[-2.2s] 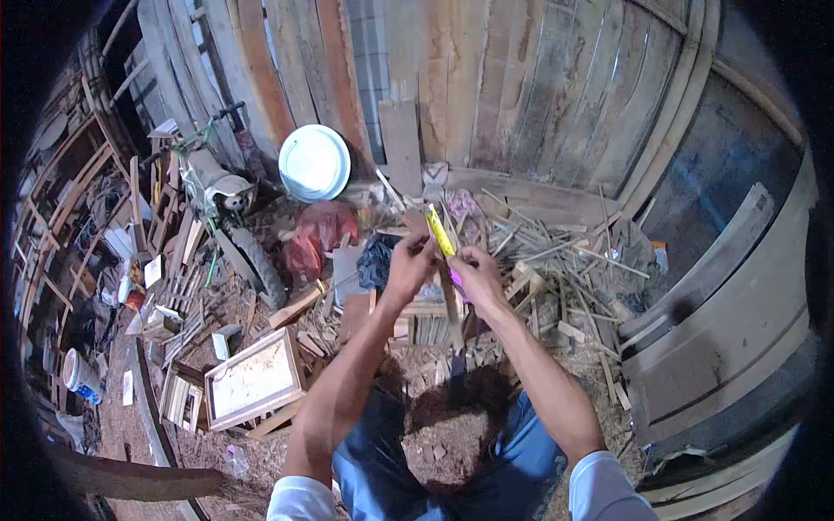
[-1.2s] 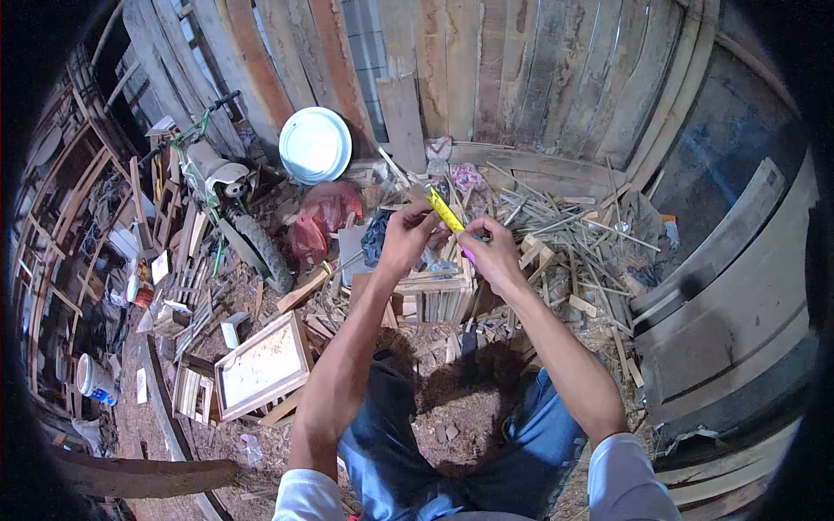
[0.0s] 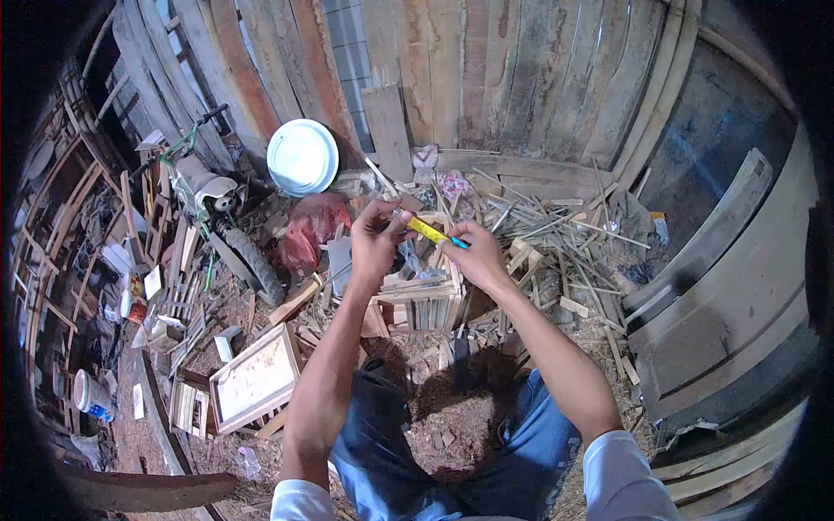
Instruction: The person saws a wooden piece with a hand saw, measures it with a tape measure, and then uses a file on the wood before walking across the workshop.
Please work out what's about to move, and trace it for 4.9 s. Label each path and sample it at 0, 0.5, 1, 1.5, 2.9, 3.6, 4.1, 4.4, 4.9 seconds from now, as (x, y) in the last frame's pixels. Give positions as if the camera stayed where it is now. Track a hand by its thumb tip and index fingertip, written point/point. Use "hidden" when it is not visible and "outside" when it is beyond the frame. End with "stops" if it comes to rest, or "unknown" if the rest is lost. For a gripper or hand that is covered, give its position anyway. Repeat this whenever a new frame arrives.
turquoise and pink tape measure with yellow blade: (457, 245) (486, 244) (492, 245) (490, 249) (471, 248) (511, 249) (539, 245) (528, 242) (519, 243)
thin flat wooden strip: (430, 237) (422, 235) (434, 237) (437, 242) (411, 256) (393, 254) (387, 245) (401, 245) (405, 248)
left hand: (408, 210)/(405, 203) (358, 204)/(354, 202) (372, 209)/(367, 206) (381, 216)/(371, 202) (441, 260)/(441, 242) (410, 249)/(407, 231) (404, 248)/(401, 231) (416, 251)/(413, 234) (416, 253)/(413, 238)
right hand: (443, 242)/(453, 235) (471, 237)/(475, 233) (478, 241)/(485, 240) (480, 244)/(488, 244) (457, 248)/(466, 241) (498, 244)/(502, 241) (525, 238)/(528, 237) (516, 230)/(519, 231) (508, 233)/(508, 232)

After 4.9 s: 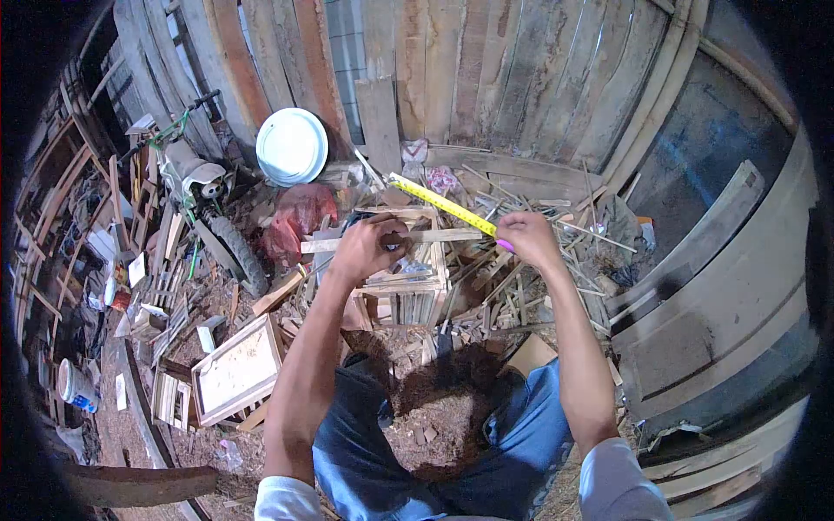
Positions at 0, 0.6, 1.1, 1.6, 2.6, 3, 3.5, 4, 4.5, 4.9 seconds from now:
turquoise and pink tape measure with yellow blade: (508, 240) (503, 242) (500, 238) (494, 248) (473, 246) (472, 244) (473, 240) (475, 245) (474, 244) (481, 241)
thin flat wooden strip: (394, 240) (391, 238) (416, 213) (408, 214) (421, 215) stops
left hand: (404, 246)/(402, 230) (409, 244)/(404, 229) (383, 219)/(374, 193) (345, 184)/(352, 188) (378, 185)/(384, 185) (374, 186)/(380, 185) (376, 184)/(382, 182) (383, 189)/(384, 170) (371, 182)/(371, 172) (355, 181)/(354, 177)
right hand: (498, 229)/(498, 229) (491, 234)/(493, 232) (490, 229)/(490, 229) (482, 238)/(481, 239) (462, 234)/(468, 235) (458, 233)/(465, 232) (458, 229)/(468, 230) (460, 235)/(472, 238) (460, 236)/(472, 236) (469, 231)/(472, 229)

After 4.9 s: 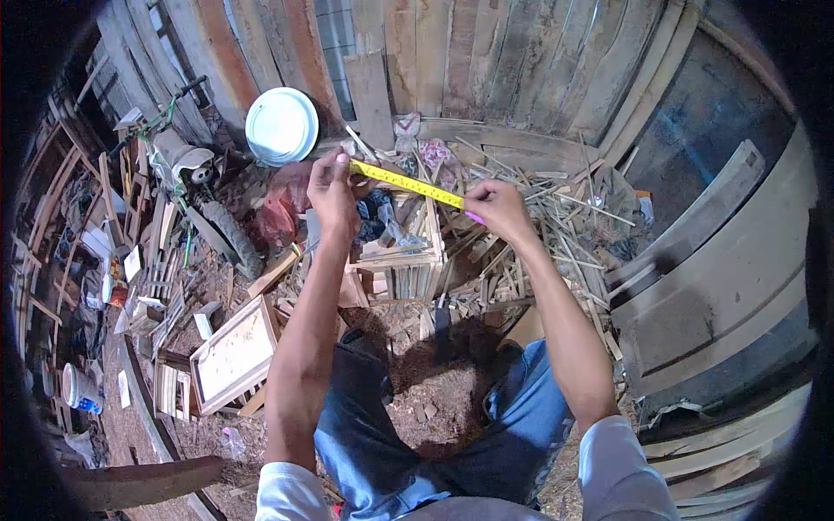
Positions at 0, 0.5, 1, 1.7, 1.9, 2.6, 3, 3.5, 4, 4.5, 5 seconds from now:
turquoise and pink tape measure with yellow blade: (476, 210) (478, 207) (479, 205) (470, 209) (472, 210) (467, 224) (467, 225) (466, 227) (465, 217) (459, 217) (459, 220)
thin flat wooden strip: (414, 190) (419, 188) (421, 187) (417, 183) (419, 182) (419, 207) (417, 204) (412, 213) (409, 212) (404, 228) (401, 229)
left hand: (343, 152)/(342, 149) (351, 151)/(351, 146) (353, 151)/(351, 146) (439, 206)/(436, 195) (442, 210)/(437, 203) (443, 224)/(440, 197) (443, 231)/(441, 201) (441, 231)/(439, 206) (435, 231)/(435, 206) (432, 231)/(435, 204) (435, 235)/(440, 212)
right hand: (464, 200)/(467, 198) (465, 200)/(476, 201) (461, 199)/(469, 191) (458, 203)/(465, 207) (459, 203)/(466, 209) (457, 218)/(472, 220) (454, 220)/(469, 221) (453, 224)/(463, 221) (452, 218)/(459, 209) (449, 217)/(454, 206) (448, 224)/(451, 212)

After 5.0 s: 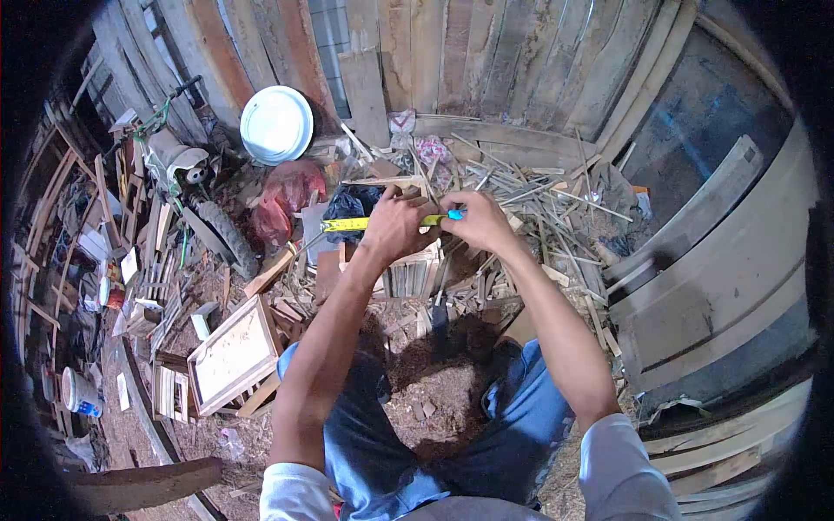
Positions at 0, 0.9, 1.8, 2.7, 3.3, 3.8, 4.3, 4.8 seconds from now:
turquoise and pink tape measure with yellow blade: (455, 216) (479, 221) (407, 223) stops
thin flat wooden strip: (396, 227) (376, 226) (335, 235) (417, 315) (425, 258) (419, 248) (424, 251) (428, 250)
small dark-bladed hand saw: (439, 323) (439, 323) (439, 323) (440, 322) (474, 299) (454, 253) (449, 248) (443, 245)
left hand: (430, 232)/(436, 209) (386, 228)/(384, 216) (336, 237)/(329, 236) (420, 315)/(415, 314) (434, 261)/(431, 254) (437, 253)/(431, 246) stops
right hand: (444, 220)/(446, 208) (461, 196)/(478, 197) (417, 218)/(422, 211) (434, 338)/(443, 334) (464, 312)/(472, 311) (457, 284)/(469, 254) (454, 283)/(465, 252) (450, 278)/(457, 252)

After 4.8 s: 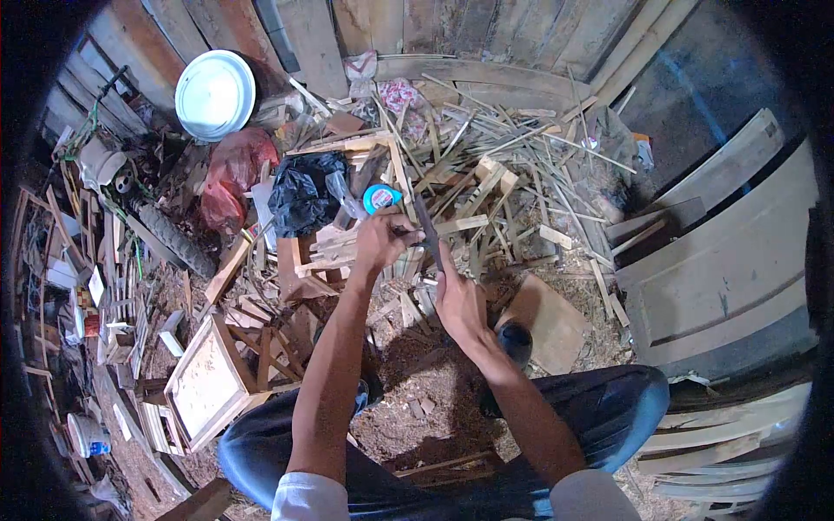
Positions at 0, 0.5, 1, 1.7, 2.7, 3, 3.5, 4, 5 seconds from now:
small dark-bladed hand saw: (429, 233) (424, 231) (419, 234) (422, 241) (416, 225) (414, 223) (420, 241) (411, 214) (420, 241)
right hand: (442, 274)/(449, 238) (442, 281)/(446, 235) (438, 281)/(440, 234) (441, 292)/(441, 243) (437, 277)/(438, 234) (441, 279)/(440, 231) (440, 287)/(441, 239) (435, 268)/(436, 222) (440, 285)/(442, 244)

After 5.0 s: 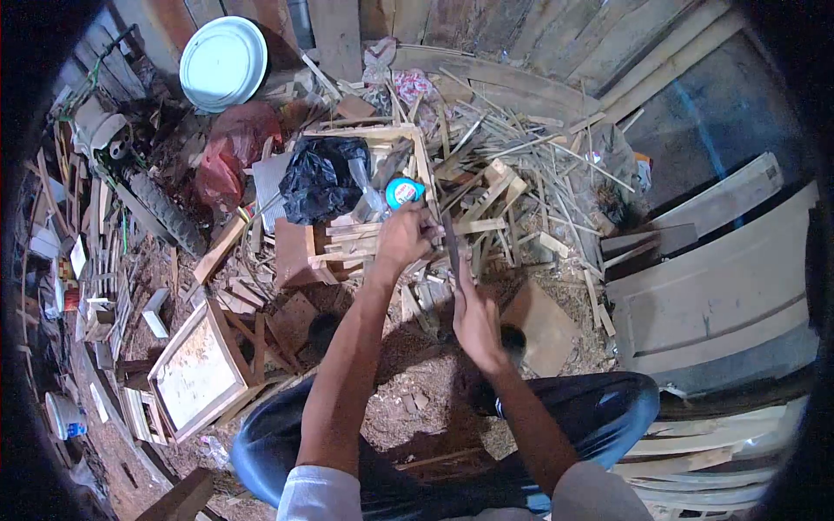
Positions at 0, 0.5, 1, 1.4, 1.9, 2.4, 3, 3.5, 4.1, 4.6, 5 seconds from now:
turquoise and pink tape measure with yellow blade: (404, 194) (404, 194) (404, 194) (404, 194) (404, 194) (404, 194) (404, 194) (404, 194) (404, 194) (404, 194) (384, 185)
thin flat wooden strip: (418, 233) (418, 232) (419, 232) (419, 233) (419, 232) (422, 231) (415, 230) (428, 247) (354, 218) (421, 231) (403, 208)
small dark-bladed hand saw: (451, 244) (443, 216) (449, 236) (442, 215) (450, 235) (458, 227) (510, 231) (532, 229) (513, 227) (507, 228) (482, 232)
left hand: (437, 230)/(426, 222) (434, 230)/(427, 223) (433, 231)/(428, 218) (432, 226)/(427, 220) (433, 226)/(427, 219) (435, 247)/(440, 231) (413, 232)/(421, 215) (443, 251)/(448, 232) (368, 218)/(365, 206) (423, 236)/(435, 218) (404, 213)/(412, 194)
right hand: (459, 287)/(467, 247) (456, 267)/(463, 226) (459, 278)/(465, 238) (455, 262)/(460, 222) (456, 278)/(467, 240) (462, 261)/(478, 225) (506, 262)/(528, 230) (527, 257)/(552, 229) (506, 262)/(531, 228) (504, 263)/(524, 232) (482, 265)/(497, 237)

